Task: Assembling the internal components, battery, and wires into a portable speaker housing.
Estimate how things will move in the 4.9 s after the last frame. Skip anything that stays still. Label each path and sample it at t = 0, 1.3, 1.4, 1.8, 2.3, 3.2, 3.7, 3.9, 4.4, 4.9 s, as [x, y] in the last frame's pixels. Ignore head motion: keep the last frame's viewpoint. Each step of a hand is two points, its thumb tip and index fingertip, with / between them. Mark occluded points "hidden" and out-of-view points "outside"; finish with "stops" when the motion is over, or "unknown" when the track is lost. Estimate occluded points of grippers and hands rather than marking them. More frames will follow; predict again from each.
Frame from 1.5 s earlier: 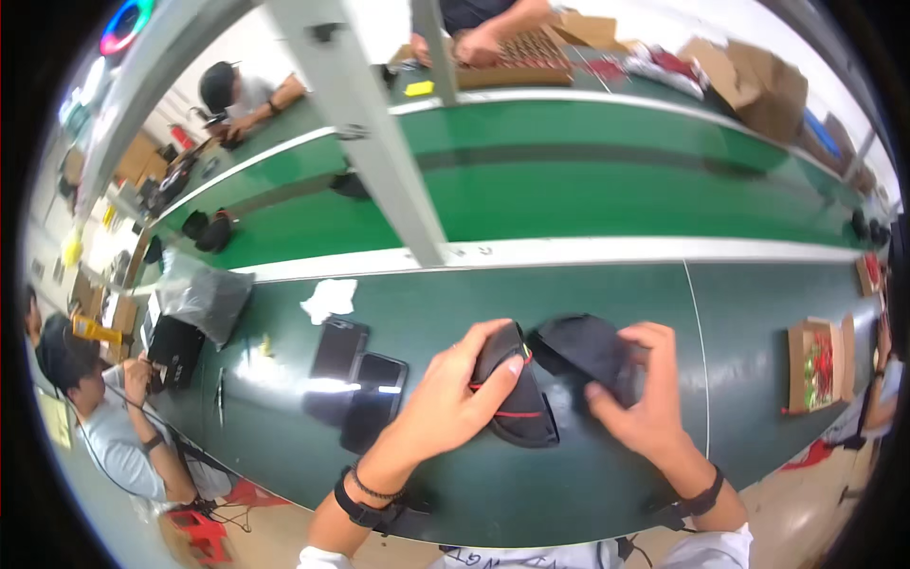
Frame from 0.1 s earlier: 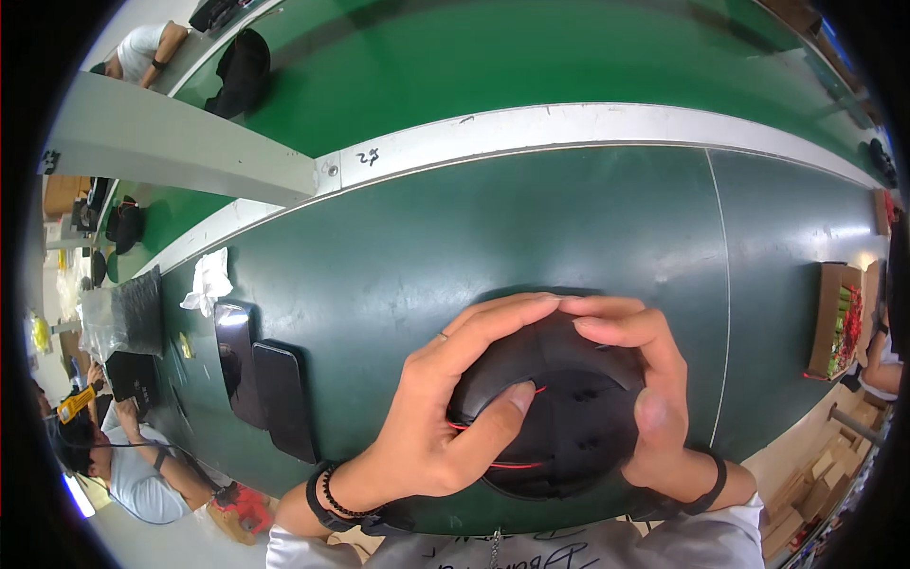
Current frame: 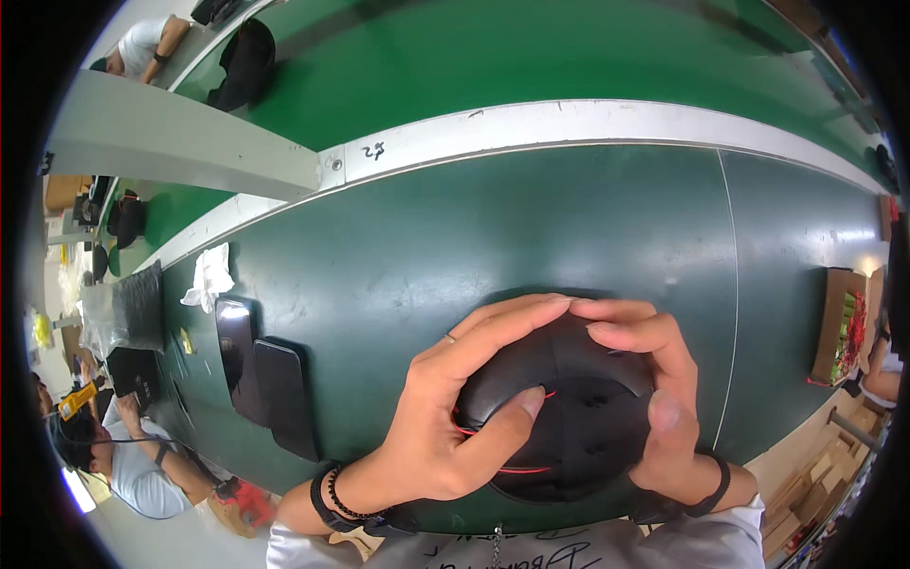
black speaker housing half with red wires: [515, 401] [506, 396] [504, 399] [509, 425] [508, 429] [459, 552] [445, 534] [469, 502] [471, 497] [474, 486]
black housing cover half: [606, 403] [596, 398] [595, 400] [598, 420] [592, 425] [553, 544] [522, 530] [535, 506] [534, 496] [536, 486]
left hand: [522, 399]/[558, 304] [514, 404]/[561, 305] [511, 408]/[557, 304] [523, 432]/[567, 338] [506, 423]/[557, 351] [323, 436]/[394, 292] [378, 393]/[451, 312] [404, 422]/[456, 318] [426, 429]/[474, 349] [405, 409]/[475, 323]
right hand: [652, 401]/[590, 330] [617, 428]/[594, 345] [617, 428]/[594, 342] [628, 449]/[588, 361] [622, 458]/[598, 365] [496, 490]/[631, 303] [528, 508]/[615, 283] [503, 452]/[548, 296] [503, 457]/[543, 333] [504, 448]/[549, 315]

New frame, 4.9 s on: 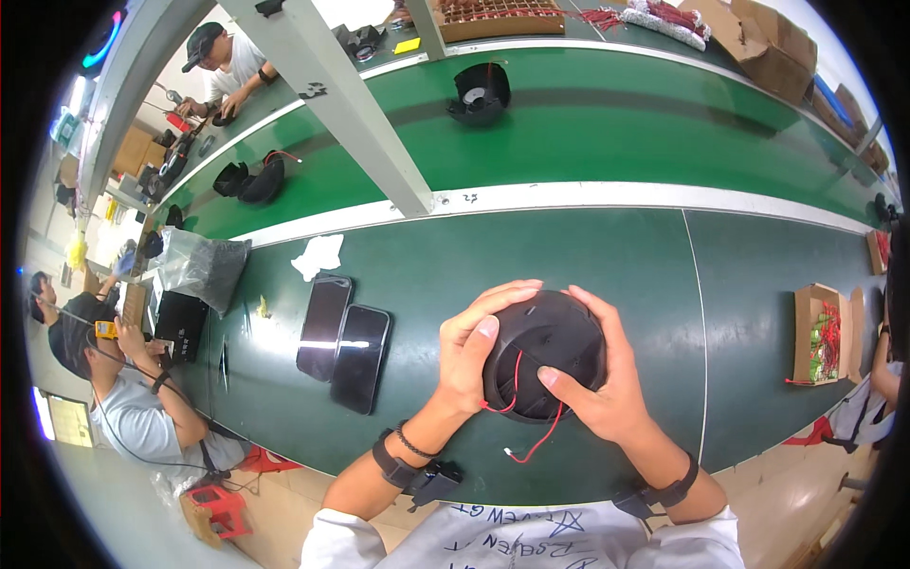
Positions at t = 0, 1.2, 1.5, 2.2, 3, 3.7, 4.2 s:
black speaker housing half with red wires: [532, 344] [507, 314] [522, 297] [638, 108] [657, 103] stops
black housing cover half: [566, 367] [537, 354] [561, 330] [658, 116] [669, 117] stops
black housing half with speaker driver: [481, 94] [481, 94] [481, 94] [481, 94] [585, 315] [533, 316] [516, 344]
left hand: [488, 322]/[530, 291] [445, 276]/[512, 261] [444, 272]/[495, 244] [585, 128]/[518, 104] [534, 342]/[531, 287] [528, 348]/[492, 276] [544, 352]/[511, 270]
right hand: [541, 376]/[573, 290] [480, 376]/[589, 277] [526, 349]/[583, 237] [631, 135]/[685, 103] [737, 214]/[748, 193] [808, 269]/[818, 247] [698, 245]/[698, 213]

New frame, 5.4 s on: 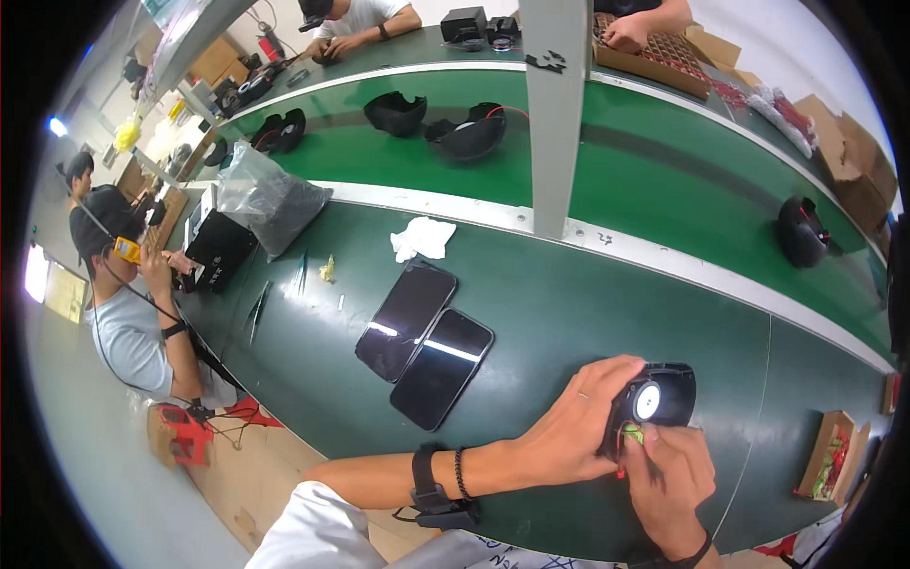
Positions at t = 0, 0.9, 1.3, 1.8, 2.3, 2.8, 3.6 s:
black housing half with speaker driver: [653, 405] [624, 377] [619, 375] [725, 198] [731, 194] stops
black housing half with speaker driver: [468, 134] [468, 134] [468, 134] [468, 134] [482, 156] [529, 351] [674, 427]
green battery with red lead: [633, 434] [582, 383] [676, 257] [718, 176] hidden hidden hidden
left hand: [626, 446]/[639, 359] [602, 400]/[604, 314] [593, 388]/[596, 310] [520, 244]/[513, 212] [501, 178]/[485, 153] [473, 379]/[473, 329] [598, 431]/[616, 399]
right hand: [627, 441]/[643, 434] [652, 389]/[661, 343] [649, 392]/[655, 344] [744, 223]/[748, 221] [799, 422]/[820, 395] [839, 441]/[839, 438] [808, 472]/[809, 467]

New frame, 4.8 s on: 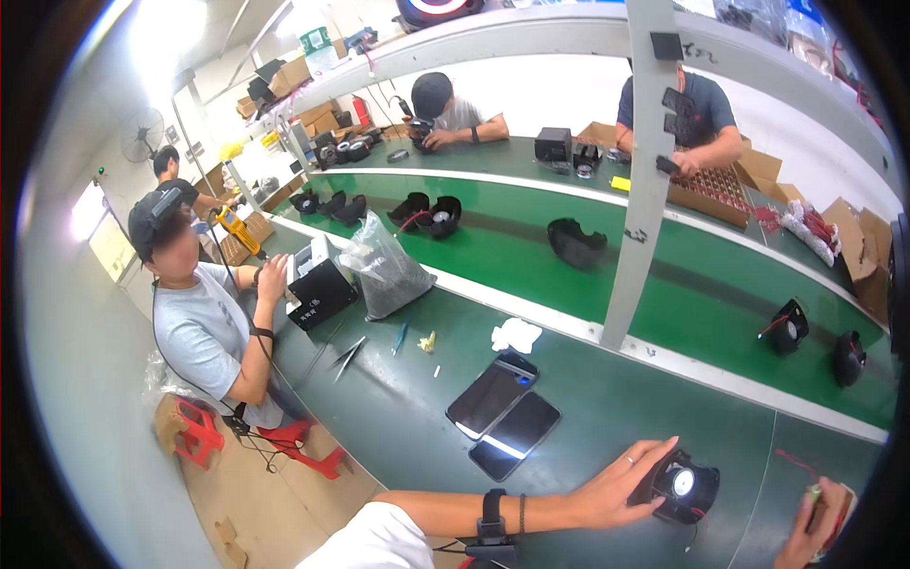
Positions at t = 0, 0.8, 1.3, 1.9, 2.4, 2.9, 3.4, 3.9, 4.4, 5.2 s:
black housing half with speaker driver: [680, 485] [671, 482] [673, 481] [659, 478] [654, 476] [649, 474] [647, 472] [651, 473] [653, 472] [667, 474]
green battery with red lead: [820, 509] [653, 491] [650, 500] [643, 476] [639, 473] [632, 471] [634, 469] [641, 468] [643, 466] [663, 462]
left hand: [659, 498]/[676, 438] [638, 509]/[669, 439] [639, 517]/[670, 446] [644, 485]/[670, 437] [620, 480]/[620, 397] [623, 474]/[630, 459] [622, 490]/[625, 482] [627, 486]/[627, 480] [625, 482]/[629, 484] [642, 471]/[625, 424]
right hand: [813, 497]/[834, 473] [652, 499]/[664, 491] [647, 511]/[659, 504] [640, 506]/[688, 436] [637, 501]/[686, 438] [632, 501]/[687, 440] [629, 502]/[688, 440] [638, 497]/[693, 439] [639, 494]/[696, 438] [655, 491]/[699, 442]

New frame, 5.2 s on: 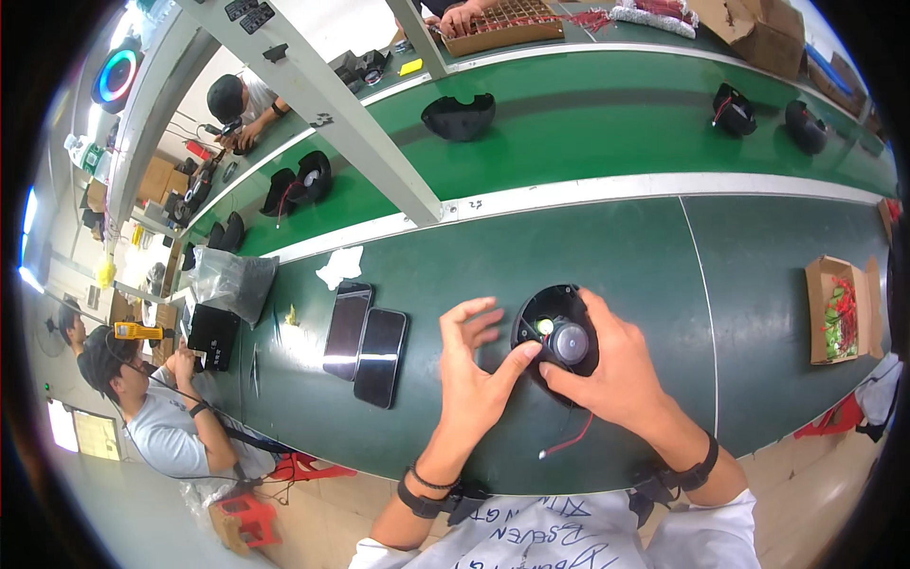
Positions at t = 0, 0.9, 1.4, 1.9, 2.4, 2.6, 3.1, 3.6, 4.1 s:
black housing half with speaker driver: [559, 339] [513, 312] [514, 323] [485, 298] [474, 292] [478, 283] [496, 318] [554, 314] [556, 324]
black housing cover half: [458, 118] [458, 118] [458, 118] [458, 118] [458, 118] [458, 118] [537, 146] [597, 277] [599, 280]
green battery with red lead: [545, 327] [514, 338] [528, 355] [463, 309] [440, 275] [445, 262] hidden hidden hidden
left hand: [530, 345]/[484, 304] [531, 353]/[466, 278] [547, 372]/[471, 302] [483, 318]/[419, 277] [433, 290]/[459, 274] [432, 278]/[455, 270] [503, 306]/[478, 265] [565, 298]/[576, 256] [563, 311]/[585, 271]
right hand: [553, 363]/[582, 286] [566, 351]/[563, 334] [562, 347]/[558, 354] [529, 359]/[537, 352] [478, 378]/[464, 354] [529, 176]/[561, 131] [581, 140]/[608, 113] [588, 283]/[588, 253] [595, 297]/[595, 277]

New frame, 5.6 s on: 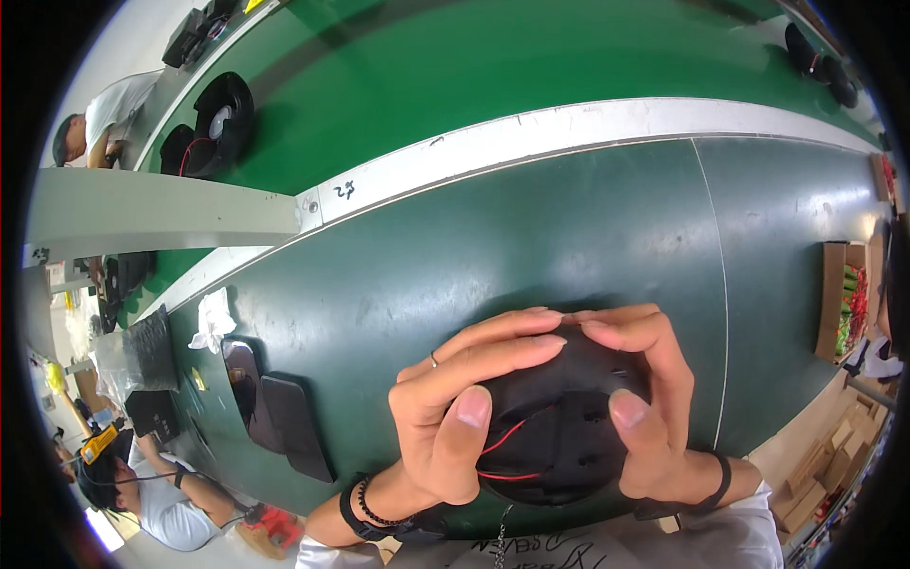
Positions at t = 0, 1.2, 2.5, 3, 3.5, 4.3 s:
black housing half with speaker driver: [522, 421] [522, 425] [516, 431] [522, 454] [511, 498] [544, 476]
black housing cover half: [597, 417] [587, 390] [589, 390] [604, 486] [599, 498] [592, 516]
left hand: [471, 392]/[547, 348] [480, 446]/[547, 379] [472, 427]/[534, 366] [457, 391]/[537, 319] [624, 519]/[713, 470] [548, 474]/[538, 396]
right hand: [602, 396]/[592, 331] [587, 432]/[587, 351] [597, 395]/[565, 342] [616, 315]/[587, 291] [722, 392]/[645, 351] unknown

